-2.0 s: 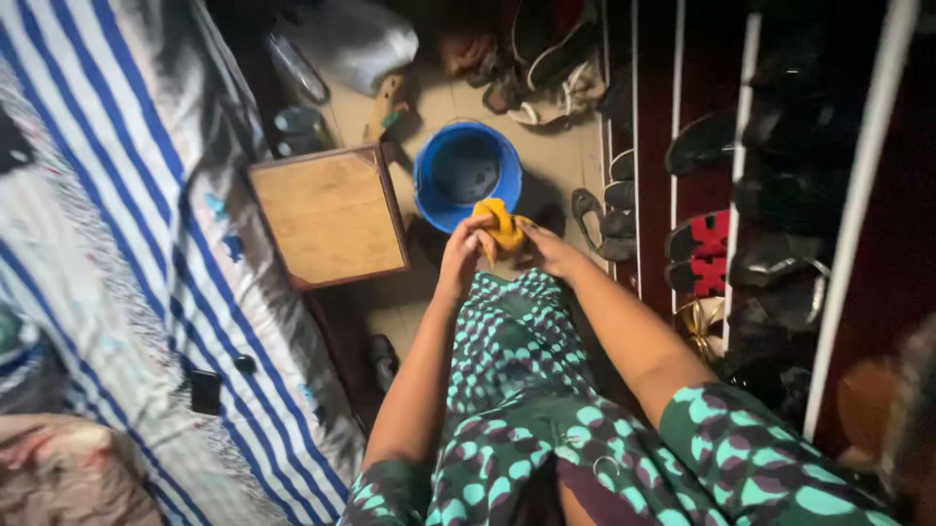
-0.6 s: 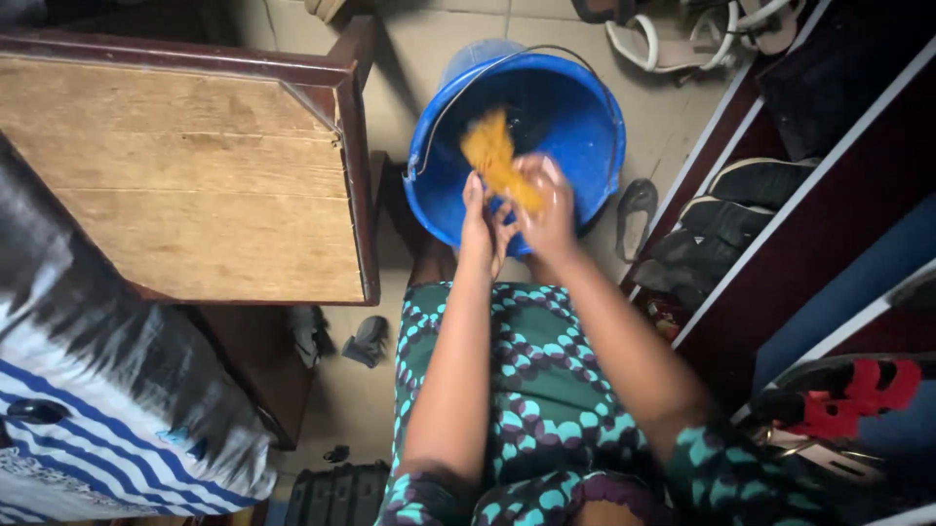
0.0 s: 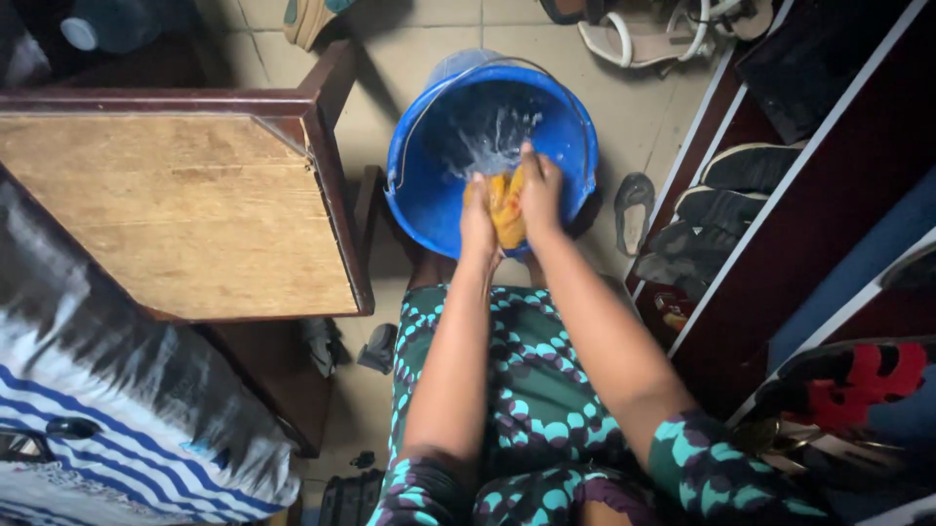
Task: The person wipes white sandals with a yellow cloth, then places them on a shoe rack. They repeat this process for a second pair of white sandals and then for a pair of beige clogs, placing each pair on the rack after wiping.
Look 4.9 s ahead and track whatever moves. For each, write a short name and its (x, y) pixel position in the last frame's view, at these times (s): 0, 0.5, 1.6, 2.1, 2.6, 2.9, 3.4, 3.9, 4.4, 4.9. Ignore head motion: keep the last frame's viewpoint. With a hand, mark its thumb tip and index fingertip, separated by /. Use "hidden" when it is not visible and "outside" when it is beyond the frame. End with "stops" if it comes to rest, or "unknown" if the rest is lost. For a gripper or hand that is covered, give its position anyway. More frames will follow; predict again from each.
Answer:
yellow cloth: (506, 205) hidden (520, 202) (528, 192) (503, 191) (464, 164) (492, 153) (645, 100) (628, 88) (669, 66)
white strappy sandal: (643, 39) (643, 39) (643, 39) (643, 39) (643, 39) (643, 39) (643, 39) (643, 39) (621, 45) (649, 21)
left hand: (484, 169)/(495, 173) (460, 167)/(456, 167) (505, 196)/(525, 186) (532, 213)/(547, 192) (536, 219)/(522, 200) (523, 213)/(499, 189) (511, 195)/(462, 145) (498, 169)/(444, 136) (482, 166)/(446, 140) (481, 159)/(449, 135)
right hand: (515, 171)/(516, 186) (494, 156)/(486, 138) (509, 162)/(514, 147) (526, 161)/(491, 146) (479, 157)/(474, 151) (460, 158)/(460, 154) (466, 159)/(484, 128) (665, 60)/(670, 61) (622, 50)/(675, 24) (667, 26)/(695, 14)

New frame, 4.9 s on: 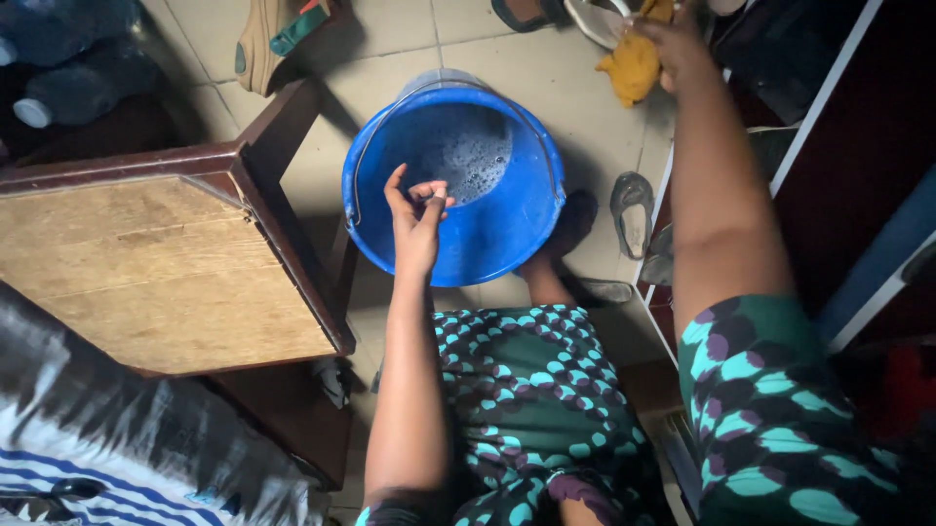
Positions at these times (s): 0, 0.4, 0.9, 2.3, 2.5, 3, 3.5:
yellow cloth: (633, 61) (622, 141) (666, 378) (117, 486) outside hidden hidden
white strappy sandal: hidden hidden (678, 264) (99, 435) (116, 492) hidden hidden
white strappy sandal: (603, 20) (598, 67) (618, 441) (131, 336) (30, 425) outside outside
left hand: (439, 191)/(407, 168) (426, 201)/(404, 184) (392, 365)/(360, 335) (194, 341)/(205, 332) (184, 423)/(165, 417) unknown
right hand: (624, 22)/(653, 5) (632, 108)/(664, 65) (643, 352)/(697, 318) (119, 518)/(83, 453) outside/(89, 519) unknown

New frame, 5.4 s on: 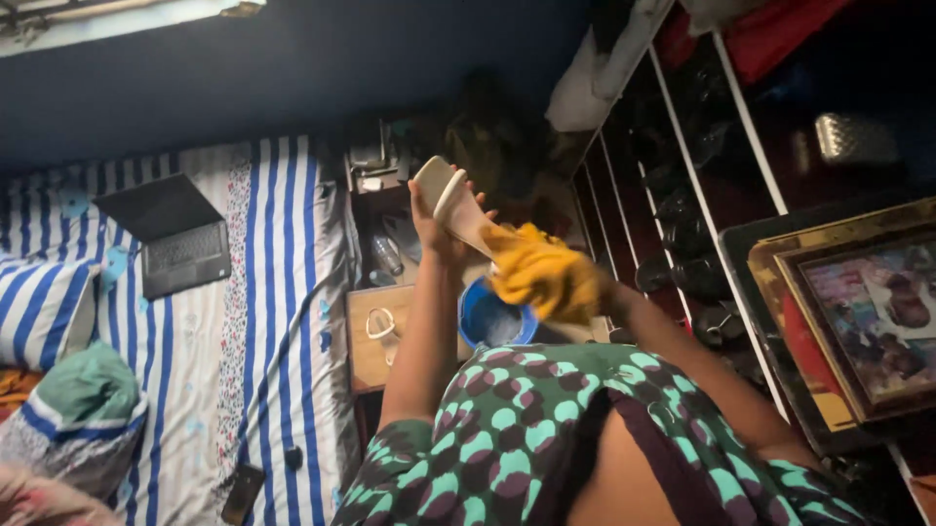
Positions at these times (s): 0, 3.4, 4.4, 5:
yellow cloth: (544, 273) (545, 242) (575, 231) (521, 228)
white strappy sandal: (461, 213) (495, 225) (466, 235) (518, 307)
left hand: (410, 189)/(452, 173) (431, 252)/(463, 226) (460, 230)/(483, 194) (525, 259)/(525, 251)
right hand: (548, 260)/(538, 261) (514, 232)/(533, 212) (586, 211)/(574, 199) (521, 199)/(537, 217)

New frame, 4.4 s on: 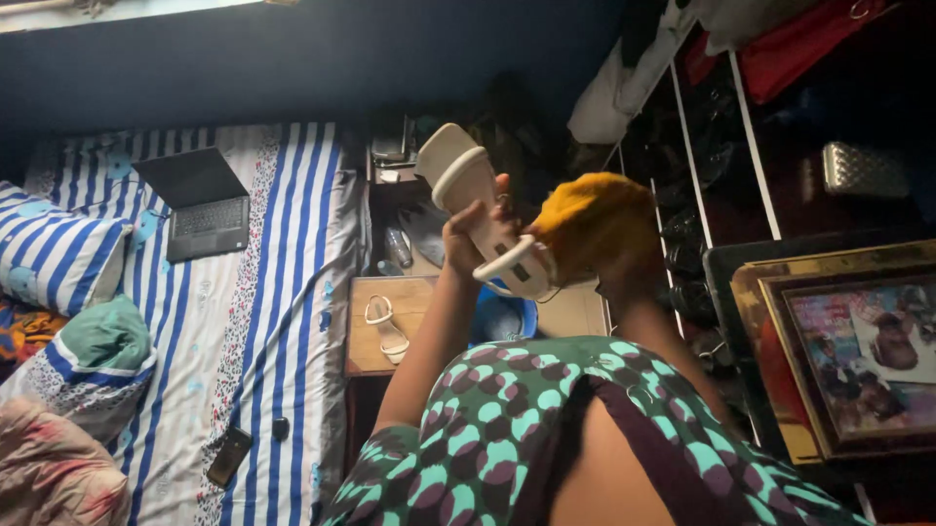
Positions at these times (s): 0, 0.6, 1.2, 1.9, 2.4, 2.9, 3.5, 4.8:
yellow cloth: (592, 224) (537, 210) (534, 209) (579, 185) (576, 175) (584, 218) (536, 216) (606, 256)
white strappy sandal: (483, 212) (526, 293) (524, 297) (534, 261) (532, 247) (521, 248) stops
left hand: (477, 206)/(504, 173) (539, 246)/(541, 239) (533, 255)/(544, 243) (537, 248)/(543, 244) (531, 235)/(541, 249) (530, 225)/(525, 243) (517, 187)/(542, 189) (527, 234)/(521, 211)
right hand: (606, 204)/(596, 191) (541, 180)/(555, 201) (542, 206)/(550, 184) (590, 177)/(590, 165) (570, 223)/(564, 215) (586, 239)/(590, 218) (522, 245)/(528, 253) (643, 253)/(637, 227)

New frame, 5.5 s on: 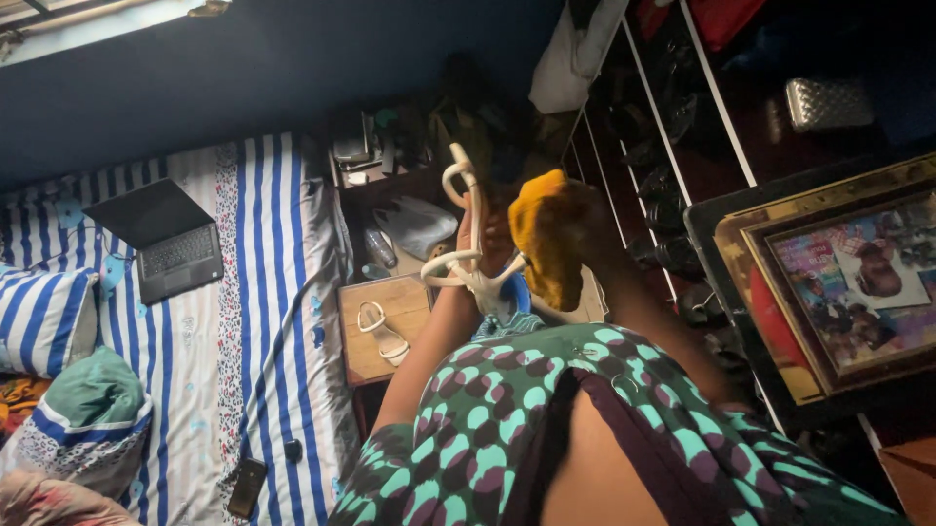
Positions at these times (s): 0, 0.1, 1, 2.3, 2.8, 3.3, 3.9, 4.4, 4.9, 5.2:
yellow cloth: (546, 234) (522, 212) (537, 164) (550, 284) (533, 266) (532, 276) (579, 312) (528, 249) (457, 250) (511, 248)
white strappy sandal: (471, 234) (476, 226) (506, 245) (463, 226) (488, 226) (485, 215) (471, 227) (502, 250) (498, 258) (536, 273)
left hand: (461, 197)/(496, 197) (471, 197)/(505, 199) (525, 241)/(512, 214) (443, 208)/(470, 204) (486, 226)/(503, 222) (477, 217)/(491, 225) (470, 226)/(481, 216) (503, 229)/(524, 240) (490, 269)/(470, 237) (531, 302)/(531, 247)
right hand: (561, 216)/(566, 206) (509, 241)/(515, 239) (555, 193)/(561, 176) (577, 276)/(578, 268) (531, 243)/(552, 229) (546, 255)/(543, 247) (566, 296)/(576, 285) (536, 265)/(542, 248) (547, 277)/(553, 261) (556, 265)/(550, 268)

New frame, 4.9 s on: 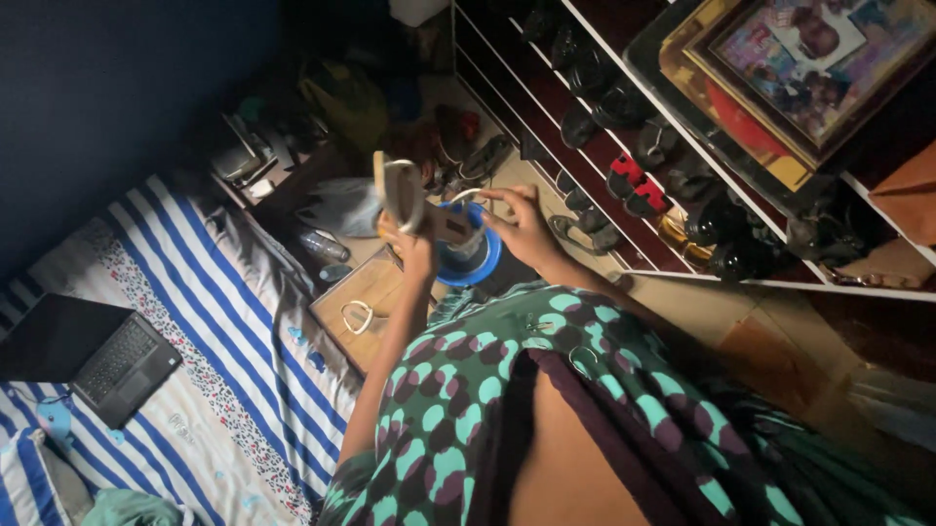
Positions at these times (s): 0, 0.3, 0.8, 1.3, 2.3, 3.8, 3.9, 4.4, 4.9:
yellow cloth: (386, 224) (436, 197) (364, 241) (353, 227) (341, 251) (354, 256) (351, 257) (350, 268) (344, 269)
white strappy sandal: (429, 213) (470, 211) (533, 187) (525, 120) (532, 96) (516, 73) stops
black shoe: hidden hidden hidden hidden (568, 61) (568, 61) (563, 56) (541, 31) (523, 39)
left hand: (428, 226)/(392, 205) (480, 240)/(455, 187) (436, 251)/(372, 226) (375, 235)/(325, 236) (360, 258)/(321, 260) (367, 263)/(331, 265) (364, 265)/(327, 266) (363, 276)/(325, 280) (358, 275)/(321, 278)
right hand: (483, 210)/(481, 191) (483, 195)/(480, 201) (511, 255)/(514, 223) (507, 172)/(504, 147) (517, 129)/(518, 105) (494, 88)/(491, 73) (513, 51)/(518, 29) (515, 60)/(550, 16) (504, 62)/(533, 20)

